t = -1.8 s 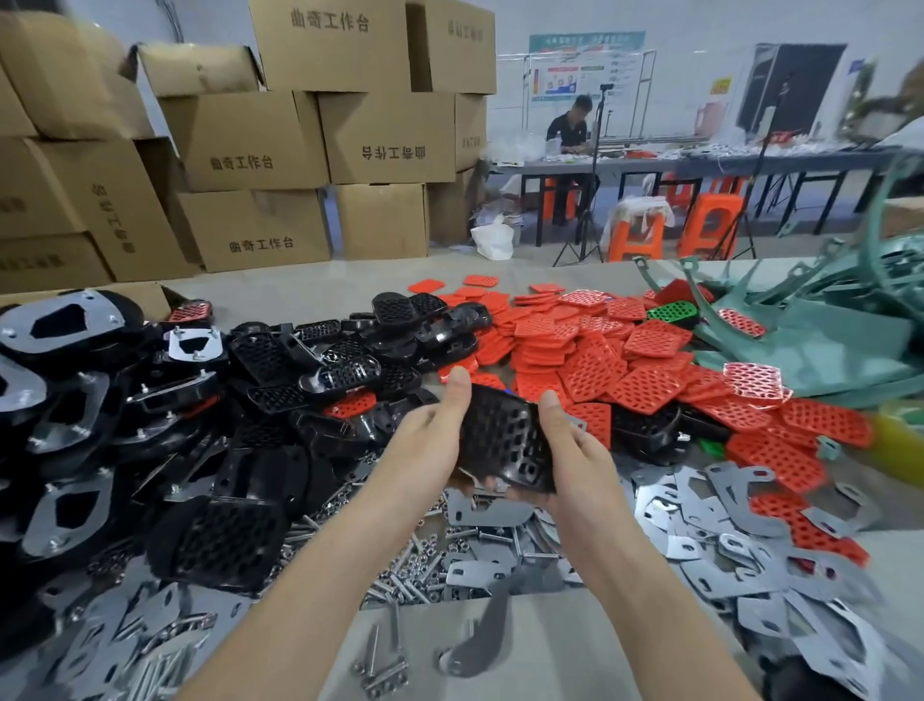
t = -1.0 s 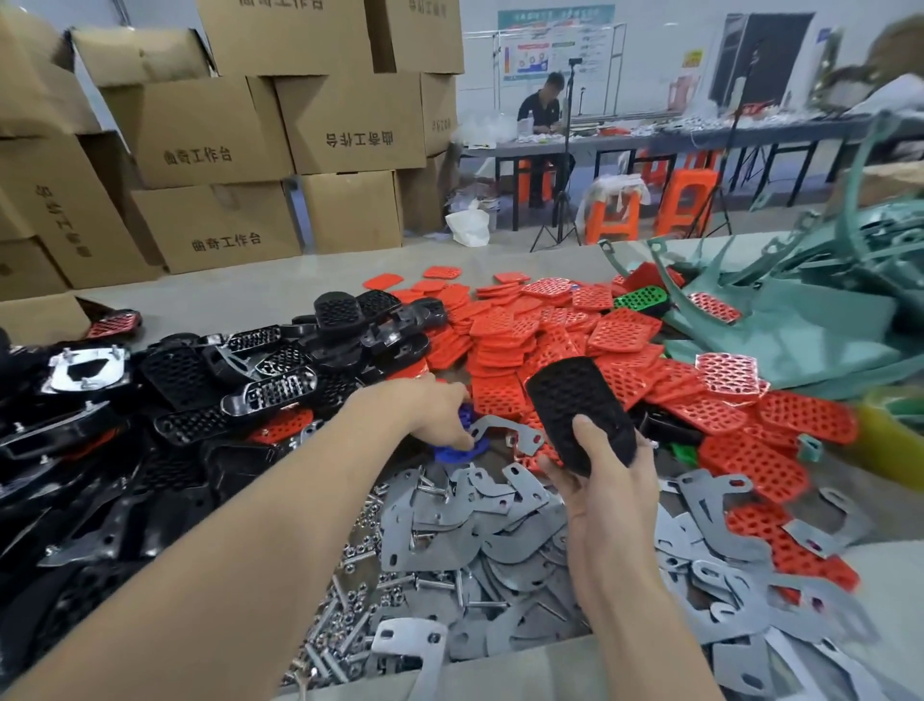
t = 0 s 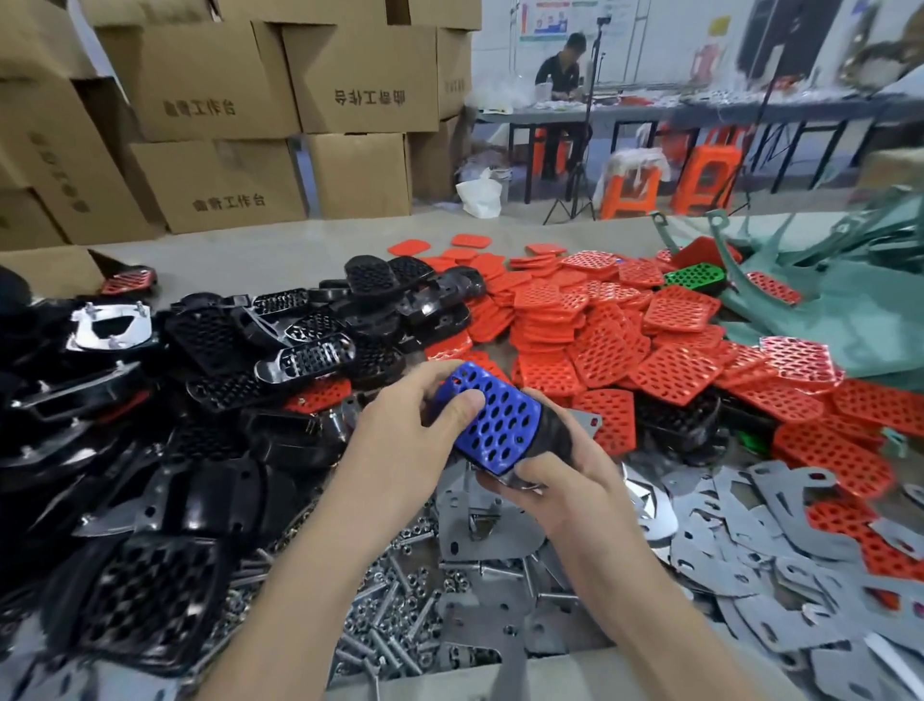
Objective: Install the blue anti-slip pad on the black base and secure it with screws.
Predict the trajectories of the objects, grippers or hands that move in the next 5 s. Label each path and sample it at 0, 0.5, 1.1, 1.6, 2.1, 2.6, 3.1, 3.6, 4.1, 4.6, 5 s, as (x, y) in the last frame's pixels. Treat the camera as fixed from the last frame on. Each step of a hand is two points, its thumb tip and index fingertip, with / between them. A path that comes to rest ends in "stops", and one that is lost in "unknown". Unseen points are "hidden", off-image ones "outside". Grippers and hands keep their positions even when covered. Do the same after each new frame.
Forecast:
black pedal base: (531, 434) (531, 430) (542, 422) (549, 425) (554, 422) (552, 440) (546, 440) (516, 441) (514, 454) (535, 452) (529, 450)
blue anti-slip pad: (489, 418) (490, 418) (458, 382) (473, 384) (472, 386) (533, 409) (535, 406) (520, 410) (516, 420) (537, 418) (529, 419)
left hand: (474, 391)/(476, 364) (476, 392)/(475, 367) (449, 396)/(462, 392) (468, 401)/(469, 400) (463, 410)/(463, 398) (520, 427)/(505, 425) (531, 420)/(498, 391) (499, 387)/(520, 397) (469, 357)/(519, 390) (495, 354)/(547, 397) (497, 369)/(545, 400)
right hand: (517, 476)/(504, 402) (508, 459)/(505, 400) (533, 447)/(553, 412) (543, 448)/(566, 422) (566, 451)/(562, 399) (576, 419)/(544, 391) (572, 410)/(538, 391) (527, 407)/(507, 402) (534, 419)/(493, 439) (550, 415)/(517, 415) (545, 410)/(510, 412)

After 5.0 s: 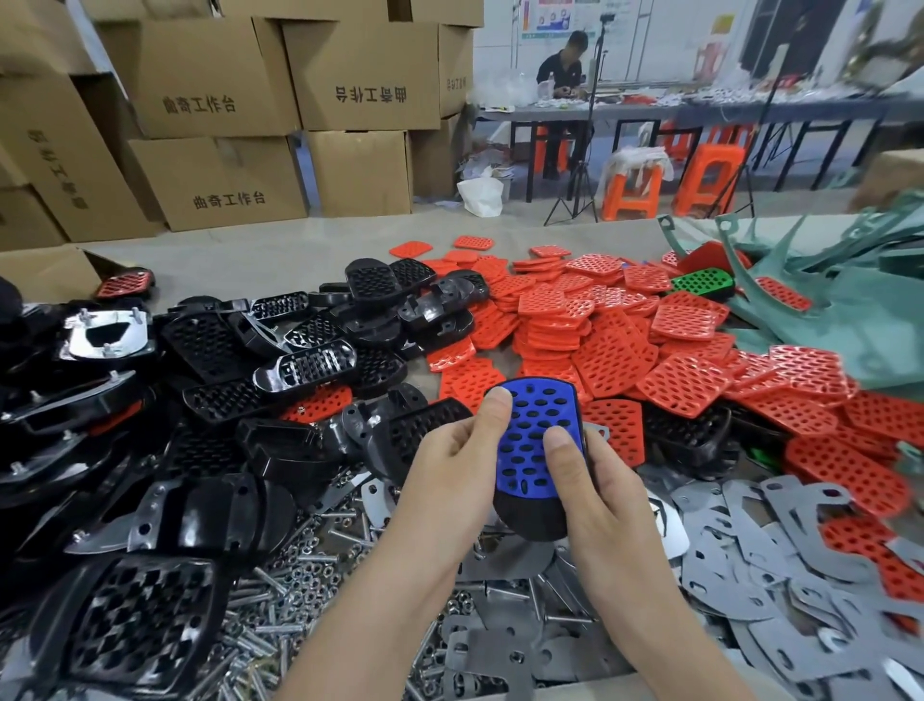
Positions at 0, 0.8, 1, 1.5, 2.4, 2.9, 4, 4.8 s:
black pedal base: (537, 470) (515, 461) (554, 440) (552, 435) (578, 426) (536, 445) (468, 465) (464, 473)
blue anti-slip pad: (537, 437) (516, 431) (559, 409) (554, 404) (585, 400) (539, 414) (458, 448) (452, 455)
left hand: (503, 384)/(553, 417) (491, 374)/(508, 403) (503, 413)/(527, 415) (511, 433)/(523, 433) (425, 504)/(424, 504) (414, 546)/(437, 501) (443, 520)/(439, 519) (443, 514)/(441, 516)
right hand: (554, 428)/(517, 429) (516, 448)/(502, 418) (570, 440)/(544, 402) (554, 464)/(530, 400) (555, 446)/(565, 386) (511, 469)/(523, 406) (460, 507)/(447, 453) (461, 512)/(443, 458)

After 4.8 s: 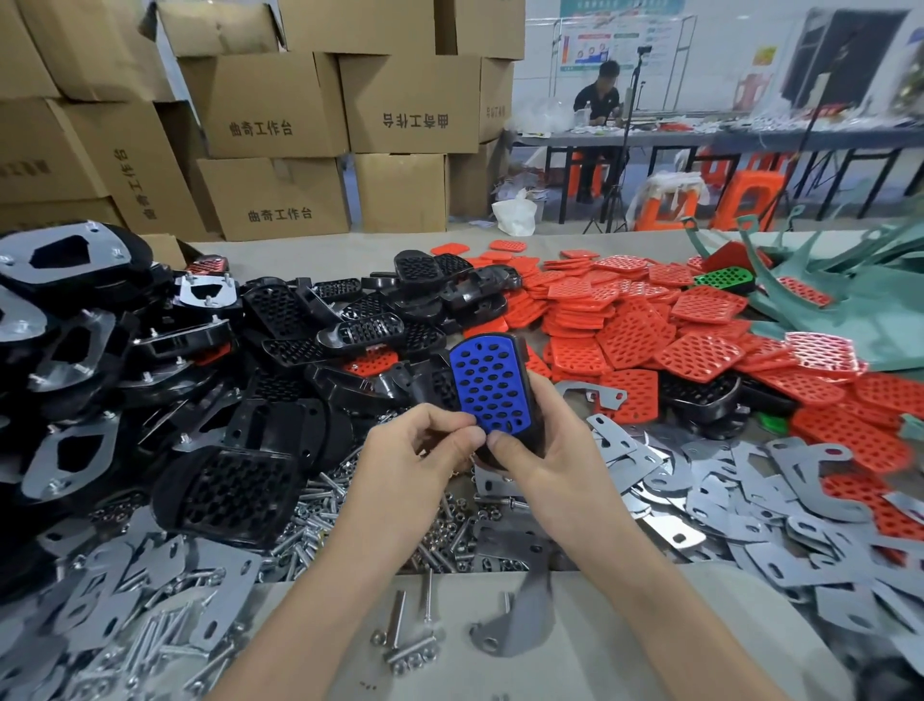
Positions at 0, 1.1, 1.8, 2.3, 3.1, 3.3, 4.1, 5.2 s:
black pedal base: (498, 399) (525, 396) (474, 417) (469, 419) (479, 414) (483, 397) (514, 402) (481, 393)
blue anti-slip pad: (489, 383) (499, 383) (444, 396) (434, 393) (452, 422) (473, 410) (501, 408) (469, 411)
silver screw: (478, 426) hidden hidden hidden hidden (517, 396) (543, 398) (511, 391)
silver screw: hidden hidden (473, 421) (473, 404) (474, 379) (480, 367) (513, 369) (463, 366)
left hand: (479, 433)/(478, 430) (445, 497)/(435, 509) (459, 422)/(470, 415) (469, 433)/(475, 433) (407, 394)/(427, 402) (429, 397)/(448, 409) (427, 452)/(424, 462) (457, 446)/(450, 419)
right hand: (494, 435)/(483, 381) (498, 420)/(526, 368) (461, 455)/(461, 391) (460, 464)/(459, 377) (479, 415)/(490, 379) (484, 410)/(466, 393) (483, 441)/(496, 396) (469, 445)/(490, 365)

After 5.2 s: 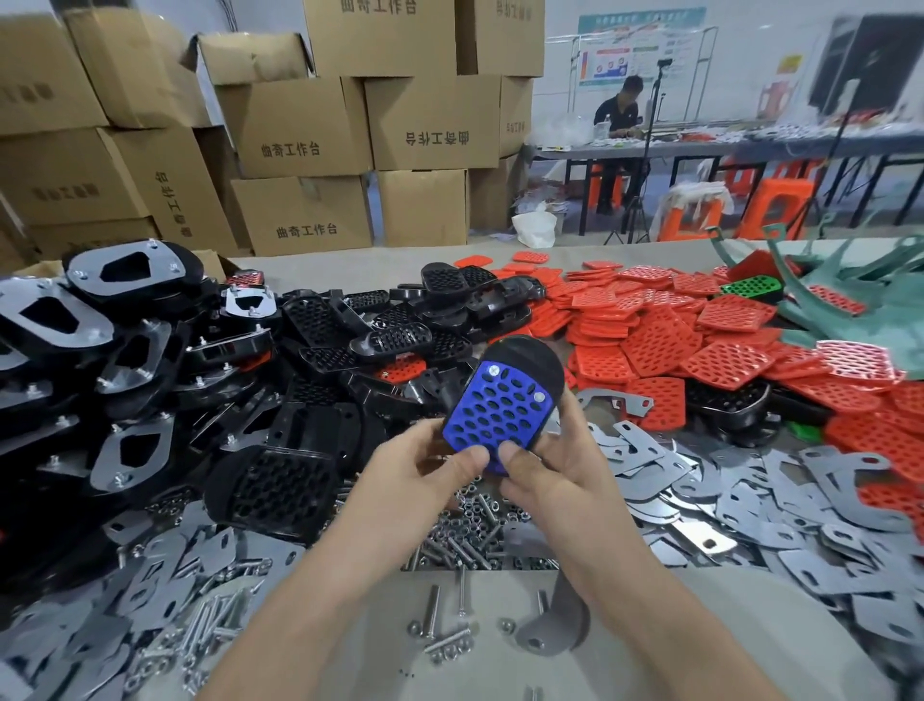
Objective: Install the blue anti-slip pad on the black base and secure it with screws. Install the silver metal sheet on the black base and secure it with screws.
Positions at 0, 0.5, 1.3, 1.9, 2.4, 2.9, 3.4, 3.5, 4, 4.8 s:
black pedal base: (510, 397) (519, 419) (567, 418) (573, 420) (556, 428) (560, 430) (551, 437) (544, 440) (525, 447) (597, 407)
silver screw: (539, 396) (564, 398) (607, 402) (612, 402) (592, 407) (591, 408) (580, 411) (572, 412) (551, 419) (632, 389)
silver screw: (492, 371) (533, 403) (592, 438) (594, 438) (576, 446) (575, 447) (565, 453) (560, 455) (546, 466) (612, 428)
silver screw: hidden hidden (527, 383) (532, 383) (510, 400) (511, 403) (499, 414) (492, 417) (515, 401) (548, 376)
left hand: (487, 448)/(480, 423) (442, 450)/(464, 416) (472, 453)/(488, 442) outside/(401, 618) (414, 563)/(417, 514) (442, 473)/(460, 459) (449, 430)/(460, 434) (451, 427)/(467, 418) (462, 429)/(470, 416) (474, 461)/(487, 441)
right hand: (498, 448)/(518, 371) (537, 433)/(483, 403) (578, 406)/(556, 389) (578, 403)/(564, 395) (557, 415)/(554, 408) (556, 416)/(550, 410) (546, 422)/(543, 412) (540, 424)/(530, 411) (524, 433)/(507, 416) (598, 393)/(591, 379)

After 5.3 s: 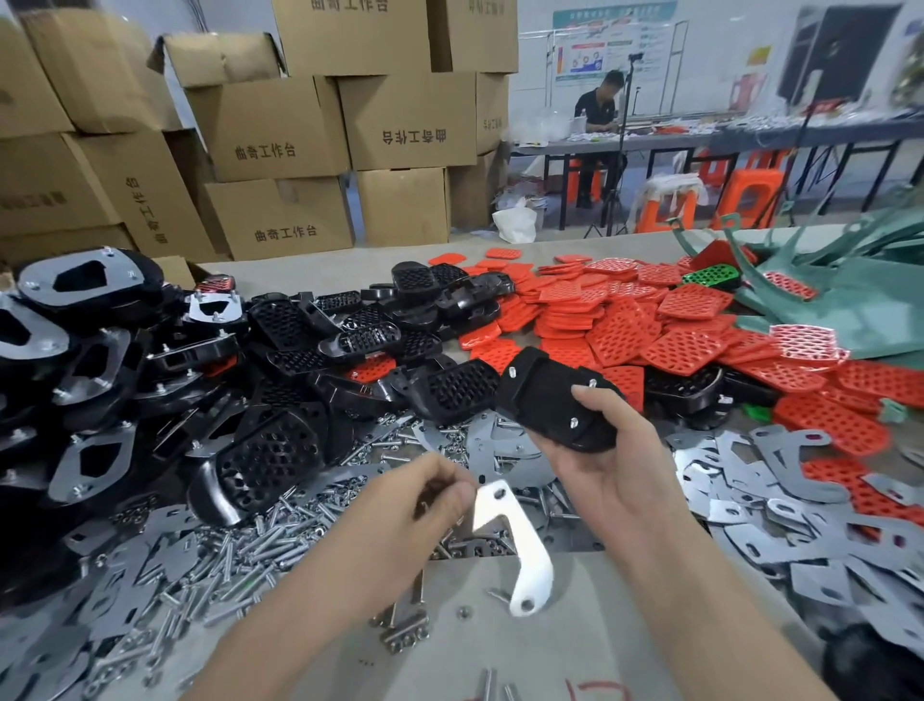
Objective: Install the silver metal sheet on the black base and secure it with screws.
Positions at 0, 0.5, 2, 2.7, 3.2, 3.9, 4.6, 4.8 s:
black pedal base: (560, 400) (518, 419) (468, 443) (463, 450) (467, 431) (436, 439) stops
silver hook-shaped metal sheet: (523, 542) (494, 475) (424, 417) (455, 431) (464, 407) (433, 415) stops
silver screw: (592, 383) (544, 391) (486, 416) (467, 426) (467, 425) (467, 423) (463, 430) (460, 431)
silver screw: (573, 423) (536, 437) (477, 467) (463, 476) (486, 448) (450, 467) (445, 473) (442, 473)
silver screw: (513, 371) (466, 402) hidden hidden hidden hidden hidden hidden
left hand: (472, 484)/(480, 499) (433, 461)/(448, 481) (444, 430)/(438, 427) (457, 439)/(466, 435) (385, 412)/(398, 404) (371, 410)/(395, 403) (366, 409)/(386, 391) (362, 407)/(382, 392)
right hand: (564, 390)/(559, 372) (527, 409)/(508, 393) (490, 404)/(460, 410) (480, 402)/(445, 408) (493, 394)/(450, 389) (453, 419)/(440, 419) (446, 455)/(443, 433) (431, 459)/(440, 432)

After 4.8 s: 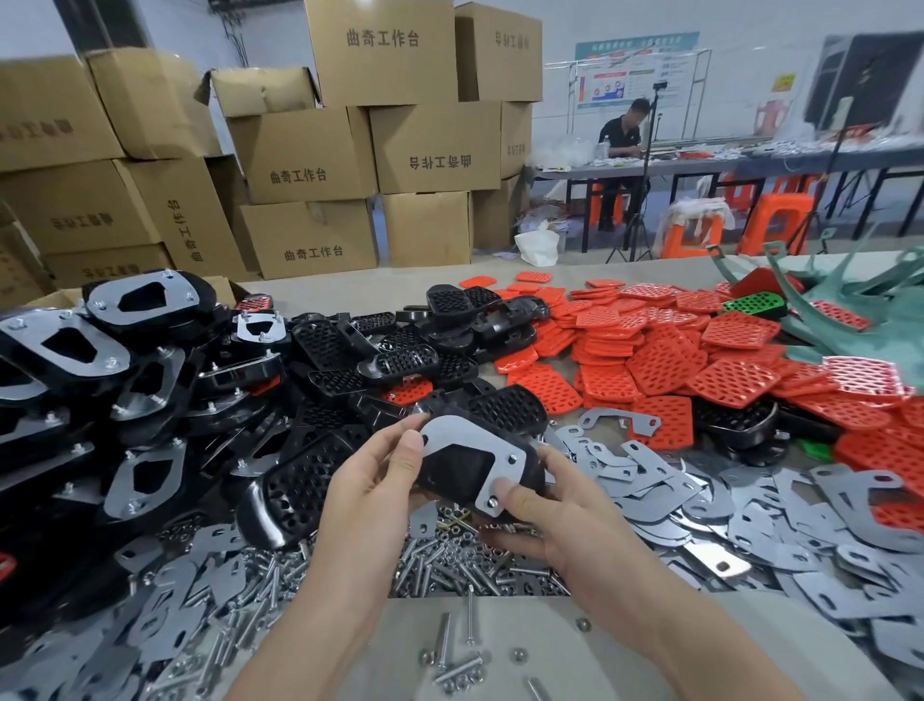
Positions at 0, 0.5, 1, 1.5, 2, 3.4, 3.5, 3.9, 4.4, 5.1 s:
black pedal base: (479, 467) (493, 476) (486, 487) (496, 480) (502, 478) (472, 479) (477, 481) (474, 480) (485, 477) (493, 476)
silver hook-shaped metal sheet: (481, 442) (497, 444) (491, 459) (500, 454) (507, 447) (476, 450) (479, 451) (480, 450) (491, 446) (495, 447)
silver screw: (511, 460) (539, 462) (531, 473) (538, 469) (552, 464) (504, 455) (507, 457) (507, 459) (523, 458) (530, 461)
silver screw: (492, 503) (518, 511) (515, 525) (519, 518) (527, 511) (489, 502) (493, 505) (491, 507) (509, 505) (516, 508)
silver screw: hidden (447, 441) (436, 464) (448, 454) (455, 447) hidden hidden hidden (434, 448) (439, 452)
left hand: (414, 432)/(433, 417) (431, 438)/(465, 418) (428, 444)/(450, 432) (429, 437)/(462, 425) (440, 441)/(468, 421) (414, 439)/(423, 448) (416, 439)/(426, 450) (421, 441)/(425, 439) (421, 443)/(438, 435) (424, 443)/(442, 425)
right hand: (481, 487)/(488, 460) (500, 476)/(488, 460) (493, 494)/(476, 463) (499, 481)/(494, 438) (505, 467)/(492, 433) (508, 471)/(469, 473) (510, 470)/(476, 474) (509, 467)/(475, 467) (500, 479)/(479, 461) (496, 478)/(483, 461)

